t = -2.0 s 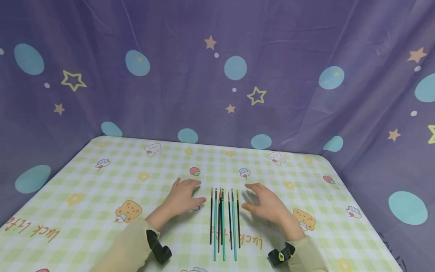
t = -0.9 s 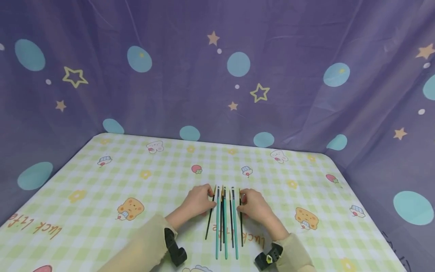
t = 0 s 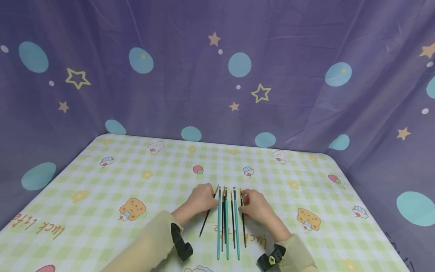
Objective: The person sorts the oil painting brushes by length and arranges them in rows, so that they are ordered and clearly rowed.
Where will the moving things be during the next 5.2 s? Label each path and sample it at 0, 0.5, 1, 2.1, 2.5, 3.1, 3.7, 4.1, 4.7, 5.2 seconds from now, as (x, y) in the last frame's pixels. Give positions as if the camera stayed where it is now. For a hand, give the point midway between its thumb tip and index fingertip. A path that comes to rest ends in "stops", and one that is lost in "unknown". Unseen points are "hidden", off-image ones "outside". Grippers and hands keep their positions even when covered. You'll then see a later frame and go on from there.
short black paintbrush: (209, 211) (207, 203) (201, 186) (172, 169) (167, 166) (167, 162) stops
left hand: (207, 202) (207, 192) (199, 177) (170, 161) (165, 158) (165, 155) (166, 155) (166, 155) stops

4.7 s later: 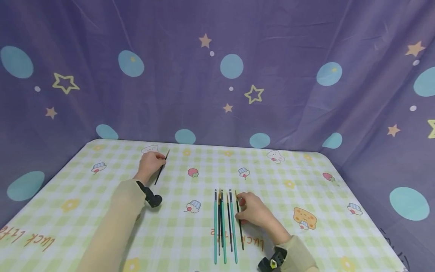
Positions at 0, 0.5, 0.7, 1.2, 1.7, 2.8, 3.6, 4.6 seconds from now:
long teal paintbrush: (215, 226) (215, 226) (215, 226) (215, 226) (215, 226) (214, 225) (210, 221) (185, 221)
left hand: (159, 159) (162, 161) (167, 165) (186, 178) (202, 194) (211, 203) (210, 201) (187, 196)

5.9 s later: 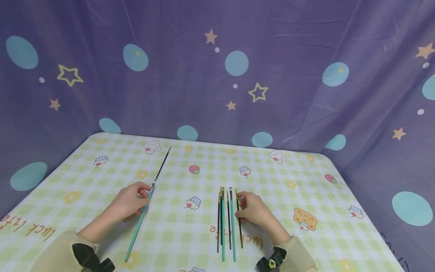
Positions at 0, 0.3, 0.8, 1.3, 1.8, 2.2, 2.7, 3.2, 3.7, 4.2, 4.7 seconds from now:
left hand: (146, 195) (144, 197) (146, 197) (145, 197) (144, 197) (146, 190) (173, 190) (197, 197) (213, 203) (215, 206) (212, 201)

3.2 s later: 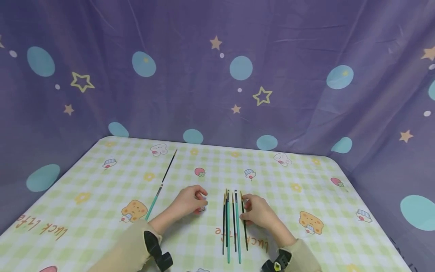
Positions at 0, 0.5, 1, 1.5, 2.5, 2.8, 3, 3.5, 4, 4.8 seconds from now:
short black paintbrush: (224, 224) (224, 224) (223, 223) (221, 218) (214, 215) (212, 214) (209, 211) (196, 194) (185, 180) (175, 167)
left hand: (202, 199) (218, 205) (220, 208) (217, 203) (216, 204) (215, 204) (211, 199) (196, 184) (182, 169) (171, 159)

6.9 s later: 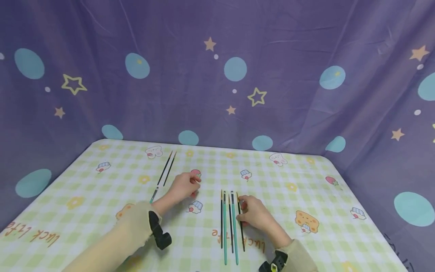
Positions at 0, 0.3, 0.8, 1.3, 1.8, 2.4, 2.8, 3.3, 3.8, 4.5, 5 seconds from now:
short black paintbrush: (222, 218) (222, 218) (221, 219) (219, 213) (213, 208) (211, 205) (200, 188) (183, 176) (178, 168) stops
left hand: (194, 183) (207, 196) (217, 204) (215, 201) (214, 199) (210, 199) (198, 181) (179, 169) (173, 163) (170, 163) (188, 171)

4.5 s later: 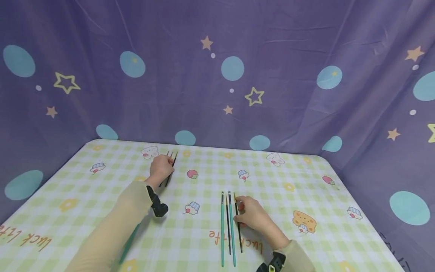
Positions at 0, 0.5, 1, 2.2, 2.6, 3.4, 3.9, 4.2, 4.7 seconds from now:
long teal paintbrush: (222, 228) (222, 228) (222, 228) (222, 224) (217, 222) (216, 222) (198, 224) (184, 224) (160, 225)
left hand: (167, 164) (185, 171) (206, 192) (217, 206) (216, 206) (214, 204) (199, 203) (188, 201) (163, 201)

